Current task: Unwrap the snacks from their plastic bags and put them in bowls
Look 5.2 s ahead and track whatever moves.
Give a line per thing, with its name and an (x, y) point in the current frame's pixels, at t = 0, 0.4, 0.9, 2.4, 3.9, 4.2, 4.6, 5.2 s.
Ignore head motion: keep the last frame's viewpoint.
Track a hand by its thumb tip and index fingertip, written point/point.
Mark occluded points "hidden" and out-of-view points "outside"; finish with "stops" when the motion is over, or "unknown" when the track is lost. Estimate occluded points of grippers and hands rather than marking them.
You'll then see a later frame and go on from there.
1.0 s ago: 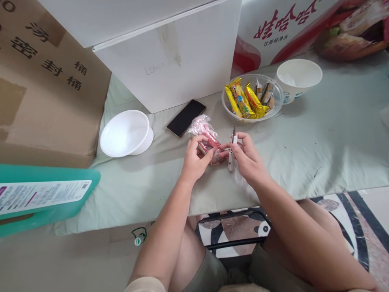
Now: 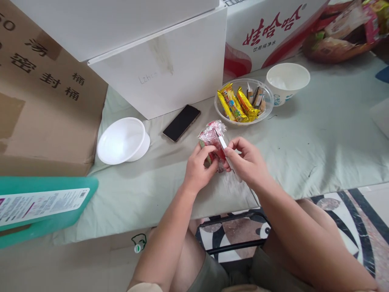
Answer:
bunch of red and green snack bars: (216, 148) (201, 140) (206, 149) (202, 165) (219, 155) (247, 143) (267, 75) (246, 93)
clear plastic wrap: (213, 141) (198, 135) (202, 147) (194, 165) (183, 167) (200, 165) (199, 164) (197, 169)
white utility knife: (224, 148) (217, 153) (238, 142) (257, 144) stops
left hand: (215, 158)/(217, 153) (203, 152)/(202, 146) (207, 156)/(198, 142) (179, 167)/(179, 168) (168, 149)/(180, 154) (167, 146)/(168, 157) (162, 149)/(161, 156) (160, 150)/(160, 155)
right hand: (221, 148)/(229, 152) (214, 157)/(221, 161) (237, 147)/(236, 144) (222, 167)/(221, 171) (207, 165)/(202, 149) (245, 138)/(241, 128) (259, 71)/(263, 62) (246, 111)/(241, 94)

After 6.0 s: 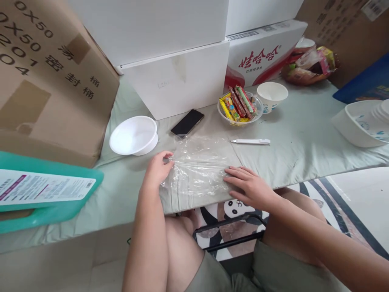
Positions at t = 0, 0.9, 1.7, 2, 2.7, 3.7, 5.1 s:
clear plastic wrap: (199, 165) (222, 164) (220, 165) (219, 164) (225, 169) (216, 167) (213, 158)
left hand: (174, 162)/(173, 155) (201, 186)/(206, 183) (189, 164)/(190, 165) (188, 159)/(189, 163) (196, 156)/(197, 155) (213, 159)/(211, 155) (208, 156)/(207, 150)
right hand: (230, 192)/(222, 180) (259, 164)/(256, 168) (251, 151)/(251, 158) (252, 146)/(252, 153) (226, 202)/(218, 180) (224, 160)/(220, 154) (220, 150)/(222, 149)

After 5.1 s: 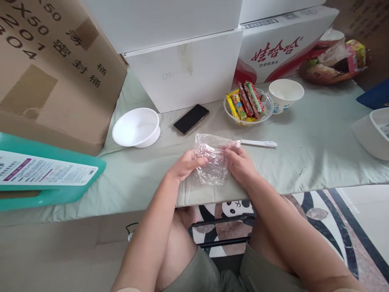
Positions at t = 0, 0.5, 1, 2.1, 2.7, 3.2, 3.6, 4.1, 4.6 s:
clear plastic wrap: (213, 159) (212, 156) (214, 154) (238, 148) (257, 125) (271, 107) (282, 93) (282, 93) hidden
left hand: (208, 156)/(208, 149) (202, 153)/(203, 148) (197, 153)/(197, 146) (236, 144)/(226, 142) (277, 94)/(285, 89) (287, 90)/(290, 87) (288, 68)/(278, 67) (199, 148)/(184, 156) (149, 151)/(143, 161)
right hand: (222, 151)/(224, 149) (221, 152)/(222, 149) (223, 154)/(227, 144) (253, 144)/(251, 143) (256, 139)/(252, 139) (264, 135)/(258, 138) (259, 139)/(262, 148) (233, 156)/(250, 164) (217, 161)/(234, 167)

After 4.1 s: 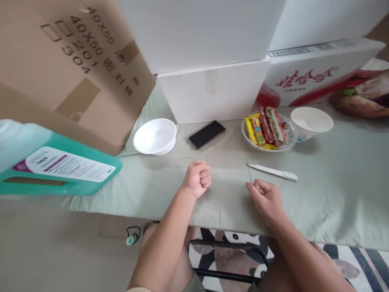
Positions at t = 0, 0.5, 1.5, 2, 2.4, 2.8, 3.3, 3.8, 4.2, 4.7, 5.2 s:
left hand: (211, 168)/(195, 172) (163, 163)/(156, 170) (193, 163)/(184, 164) (177, 160)/(171, 163) (141, 164)/(142, 169) (127, 165)/(131, 170) (130, 162)/(135, 166) (170, 157)/(167, 160) (173, 153)/(169, 157) stops
right hand: (246, 182)/(264, 195) (228, 183)/(246, 194) (247, 175)/(257, 179) (227, 179)/(246, 182) (161, 143)/(177, 142) (138, 120)/(141, 118) (176, 138)/(192, 141) (228, 156)/(237, 164) (235, 152)/(240, 161) stops

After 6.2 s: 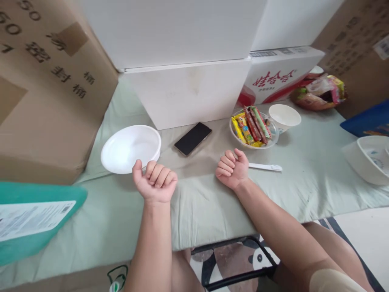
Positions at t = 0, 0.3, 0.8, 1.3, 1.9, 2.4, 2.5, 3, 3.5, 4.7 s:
yellow and white snack pack in plastic: hidden hidden (102, 79) (102, 79) (119, 93) (122, 98) (123, 99) (94, 115) (132, 155) (247, 180)
blue snack pack in plastic: hidden hidden (46, 99) (113, 97) (138, 124) stops
left hand: (140, 157)/(147, 179) (123, 162)/(124, 171) (50, 196)/(62, 193) (33, 197)/(48, 201) (71, 189)/(84, 199) (74, 188)/(86, 196) (71, 190)/(85, 198) (69, 187)/(85, 192) (110, 172)/(121, 178) (231, 172)/(220, 162)
right hand: (232, 150)/(233, 164) (226, 154)/(232, 168) (163, 142)/(180, 157) (120, 104)/(120, 99) (126, 98)/(139, 90) (122, 107)/(133, 96) (125, 112)/(133, 98) (122, 126)/(125, 110) (159, 166)/(156, 139) (233, 174)/(232, 176)

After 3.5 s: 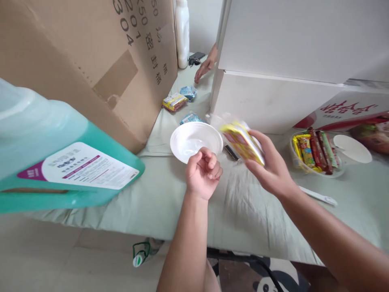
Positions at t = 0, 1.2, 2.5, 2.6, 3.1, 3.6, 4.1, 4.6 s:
bunch of red and green snack bars: (323, 150) (323, 150) (330, 143) (349, 139) outside outside outside outside
clear plastic wrap: hidden (349, 146) (349, 146) (349, 146) (349, 146) (349, 143) (352, 142) (367, 148)
clear plastic snack bowl: (316, 157) (316, 157) (322, 149) (339, 148) outside outside outside outside
white paper bowl with teal pattern: (351, 151) (351, 151) (351, 151) (351, 151) (351, 151) (354, 145) (355, 143) (371, 148)
yellow and white snack pack in plastic: (242, 142) (329, 199) (343, 205) (343, 205) (319, 192) (321, 202) stops
left hand: (205, 151)/(207, 159) (292, 186)/(276, 173) (292, 180)/(274, 170) (293, 181)/(274, 170) (281, 171)/(265, 165) (355, 161)/(355, 140) (357, 156)/(349, 151) (370, 159)/(365, 155)
right hand: (241, 159)/(242, 133) (294, 189)/(289, 190) (325, 170)/(328, 166) (342, 171)/(348, 168) outside outside outside outside

